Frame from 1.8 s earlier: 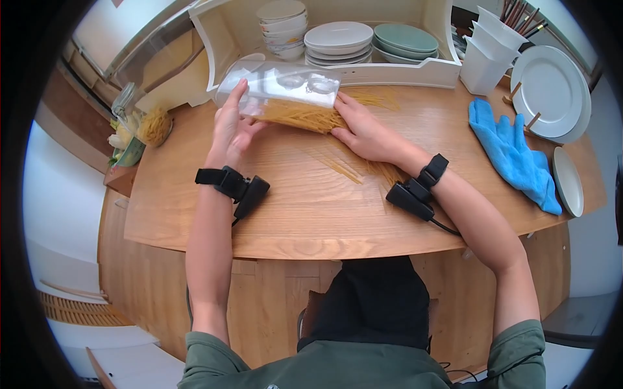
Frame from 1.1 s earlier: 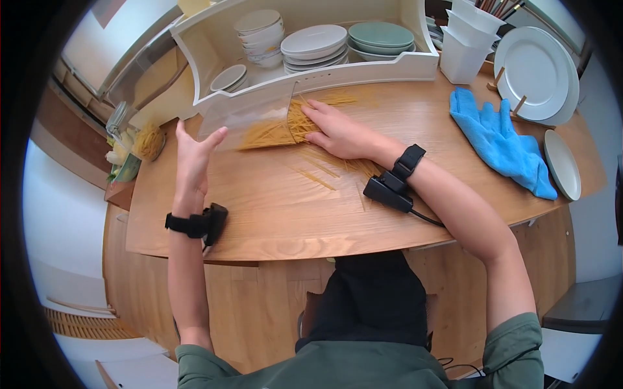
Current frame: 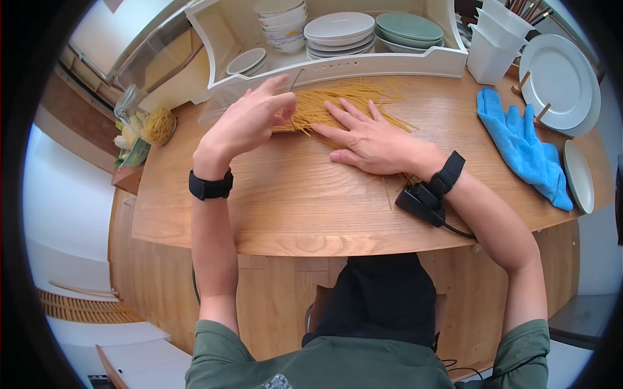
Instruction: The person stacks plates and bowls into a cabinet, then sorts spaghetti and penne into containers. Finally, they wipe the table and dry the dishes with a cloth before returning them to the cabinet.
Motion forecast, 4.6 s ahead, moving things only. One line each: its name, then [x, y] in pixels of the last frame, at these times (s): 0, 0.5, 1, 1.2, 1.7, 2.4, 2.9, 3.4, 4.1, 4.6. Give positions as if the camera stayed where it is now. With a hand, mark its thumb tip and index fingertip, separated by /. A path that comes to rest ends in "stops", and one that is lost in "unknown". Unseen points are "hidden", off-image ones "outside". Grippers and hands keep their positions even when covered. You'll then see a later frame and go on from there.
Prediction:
tall clear plastic container: [248, 101] [239, 98] [231, 100] [230, 102] [223, 101] [224, 103] [226, 100] [221, 98] [188, 109] [190, 112]
pile of dry spaghetti: [336, 107] [320, 102] [322, 104] [313, 104] [324, 101] [312, 109] [312, 109] [337, 107] [341, 101] [323, 114]
left hand: [270, 118]/[281, 113] [259, 106]/[261, 101] [258, 109]/[260, 105] [257, 109]/[260, 104] [238, 105]/[242, 99] [240, 108]/[241, 101] [240, 102]/[240, 98] [220, 102]/[218, 98] [143, 106]/[142, 106] [125, 119]/[116, 105]
right hand: [332, 158]/[318, 124] [345, 129]/[325, 108] [341, 132]/[331, 97] [317, 143]/[312, 95] [309, 126]/[310, 87] [309, 147]/[289, 102] [313, 237]/[283, 213] [288, 173]/[274, 148] [299, 153]/[287, 133] [283, 88]/[288, 87]

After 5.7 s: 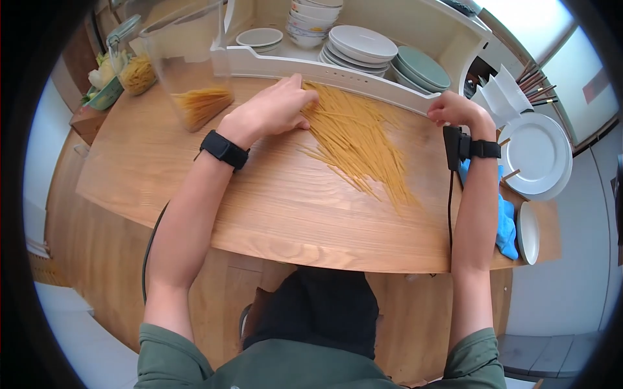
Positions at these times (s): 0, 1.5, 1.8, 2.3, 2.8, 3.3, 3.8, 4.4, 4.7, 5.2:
pile of dry spaghetti: [355, 136] [348, 125] [350, 127] [357, 131] [362, 133] [348, 130] stops
small bunch of spaghetti: hidden hidden hidden [368, 105] [374, 92] [352, 84] [343, 90] [346, 88] [345, 88] [345, 66]
left hand: [302, 124]/[315, 98] [336, 148]/[334, 108] [330, 135]/[332, 116] [329, 129]/[331, 117] [325, 127]/[329, 112] [309, 64]/[310, 75] [308, 74]/[301, 83] [307, 75]/[303, 83] [302, 75]/[299, 81] [323, 64]/[320, 77]
right hand: [429, 116]/[430, 116] [350, 108]/[357, 109] [351, 114]/[354, 105] [361, 105]/[361, 100] [368, 86]/[365, 85] [351, 85]/[348, 85] [346, 93]/[344, 91] [351, 90]/[350, 88] [349, 90]/[347, 89] [353, 72]/[348, 71]

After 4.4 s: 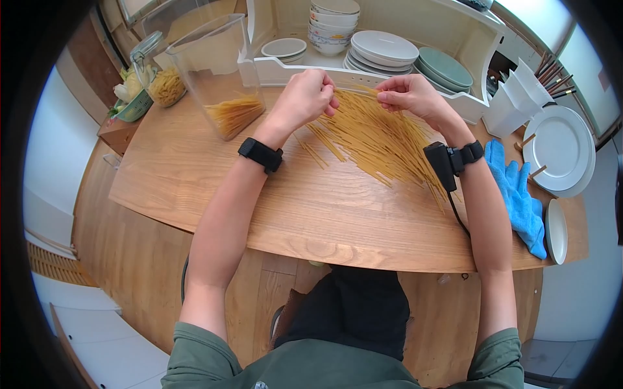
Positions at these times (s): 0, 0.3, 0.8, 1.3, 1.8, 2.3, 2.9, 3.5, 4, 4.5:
small bunch of spaghetti: [372, 93] [371, 93] [369, 72] [342, 75] [337, 84] [324, 79] [275, 11] [200, 32] hidden hidden
left hand: [334, 83]/[331, 90] [329, 83]/[327, 88] [348, 72]/[347, 84] [356, 72]/[365, 85] [342, 72]/[348, 81] [330, 68]/[334, 78] [291, 2]/[297, 16] [202, 10]/[203, 17] [220, 38]/[222, 39] [276, 109]/[287, 89]
right hand: [378, 95]/[376, 93] [375, 95]/[374, 94] [378, 77]/[373, 77] [355, 86]/[349, 83] [366, 97]/[363, 91] [360, 141]/[356, 127] [329, 156]/[330, 154] [333, 156]/[332, 157] [342, 154]/[338, 153] [343, 174]/[339, 156]

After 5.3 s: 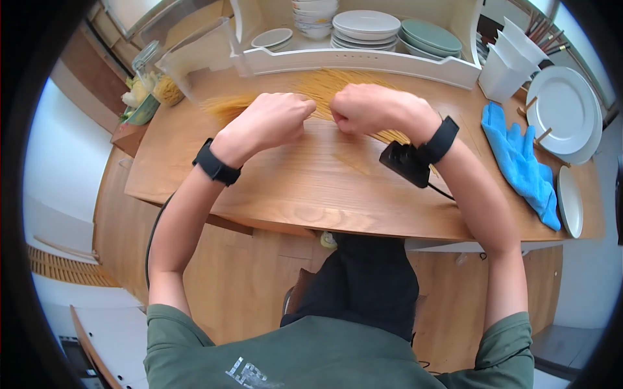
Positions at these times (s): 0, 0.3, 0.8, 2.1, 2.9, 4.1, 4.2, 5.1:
pile of dry spaghetti: [346, 97] [346, 97] [382, 110] [372, 106] stops
small bunch of spaghetti: hidden hidden hidden [359, 86] [350, 66] [330, 52] [336, 47] [321, 44]
few spaghetti strands: hidden hidden [471, 136] [431, 102] outside hidden hidden hidden
left hand: [297, 121]/[296, 119] [349, 165]/[364, 146] [362, 139]/[375, 106] [348, 89]/[354, 87] [338, 73]/[340, 69] [322, 61]/[324, 56] [324, 59]/[325, 55] [318, 52]/[319, 44]
right hand: [347, 123]/[350, 122] [380, 83]/[383, 83] [460, 122]/[480, 121] [426, 82]/[431, 85] outside [277, 69]/[273, 64] [239, 18]/[240, 15] outside

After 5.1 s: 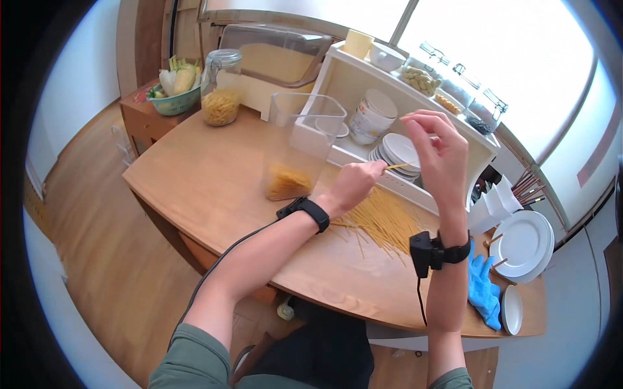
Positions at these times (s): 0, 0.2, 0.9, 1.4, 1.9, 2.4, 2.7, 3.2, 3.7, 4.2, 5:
pile of dry spaghetti: [382, 218] [382, 218] [382, 218] [382, 218] [382, 218] [382, 218] [382, 218] [382, 218] [390, 224] [399, 226] [390, 220]
small bunch of spaghetti: [386, 168] [386, 163] [405, 85] [321, 63] [319, 80] hidden hidden hidden hidden hidden hidden
small bunch of spaghetti: hidden hidden hidden hidden hidden hidden hidden hidden hidden [393, 204] [400, 173]
left hand: [381, 173]/[384, 167] [384, 169]/[383, 163] [417, 68]/[416, 67] [330, 50]/[329, 52] [328, 78]/[323, 77] [320, 85]/[317, 83] [393, 168]/[393, 158] [359, 223]/[378, 200] [374, 223]/[381, 213] [375, 223]/[381, 213] [396, 192]/[392, 176]
right hand: [409, 124]/[405, 118] [474, 130]/[466, 126] [502, 161]/[496, 158] [497, 162]/[492, 162] [494, 163]/[488, 161] [484, 172]/[478, 172] [447, 183]/[447, 184] [403, 221]/[416, 211] [392, 217]/[399, 211] [401, 198]/[405, 203] [403, 166]/[399, 169]

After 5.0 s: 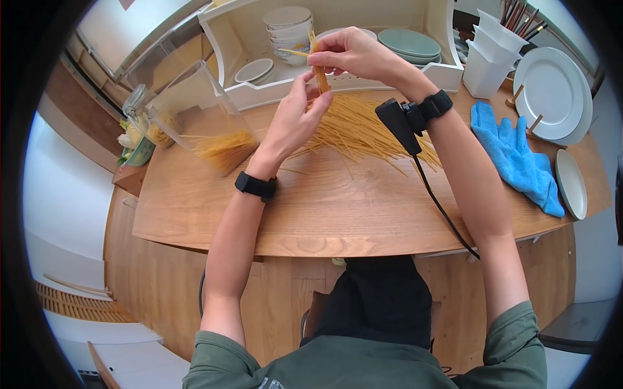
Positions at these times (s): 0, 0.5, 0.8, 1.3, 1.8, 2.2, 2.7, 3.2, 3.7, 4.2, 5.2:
small bunch of spaghetti: [318, 68] [304, 76] [306, 83] [310, 99] [307, 106] [304, 102] [286, 84] [266, 64] [141, 64] [165, 73] hidden
single spaghetti strand: [294, 53] [284, 67] [287, 70] [329, 228] [319, 182] [322, 153] hidden hidden hidden hidden hidden
left hand: [326, 91]/[318, 76] [317, 84]/[326, 93] [320, 90]/[326, 96] [316, 85]/[324, 87] [312, 84]/[319, 91] [309, 84]/[315, 90] [289, 72]/[296, 75] [265, 47]/[272, 50] [132, 42]/[142, 41] [165, 56]/[171, 59] [199, 75]/[210, 73]
right hand: [309, 60]/[315, 66] [296, 75]/[297, 76] [298, 80]/[300, 84] [322, 69]/[321, 57] [328, 180]/[331, 175] [332, 146]/[336, 146] [312, 142]/[310, 138] [312, 146]/[314, 143] [311, 146]/[314, 143] [311, 147]/[314, 144] [323, 147]/[323, 144]

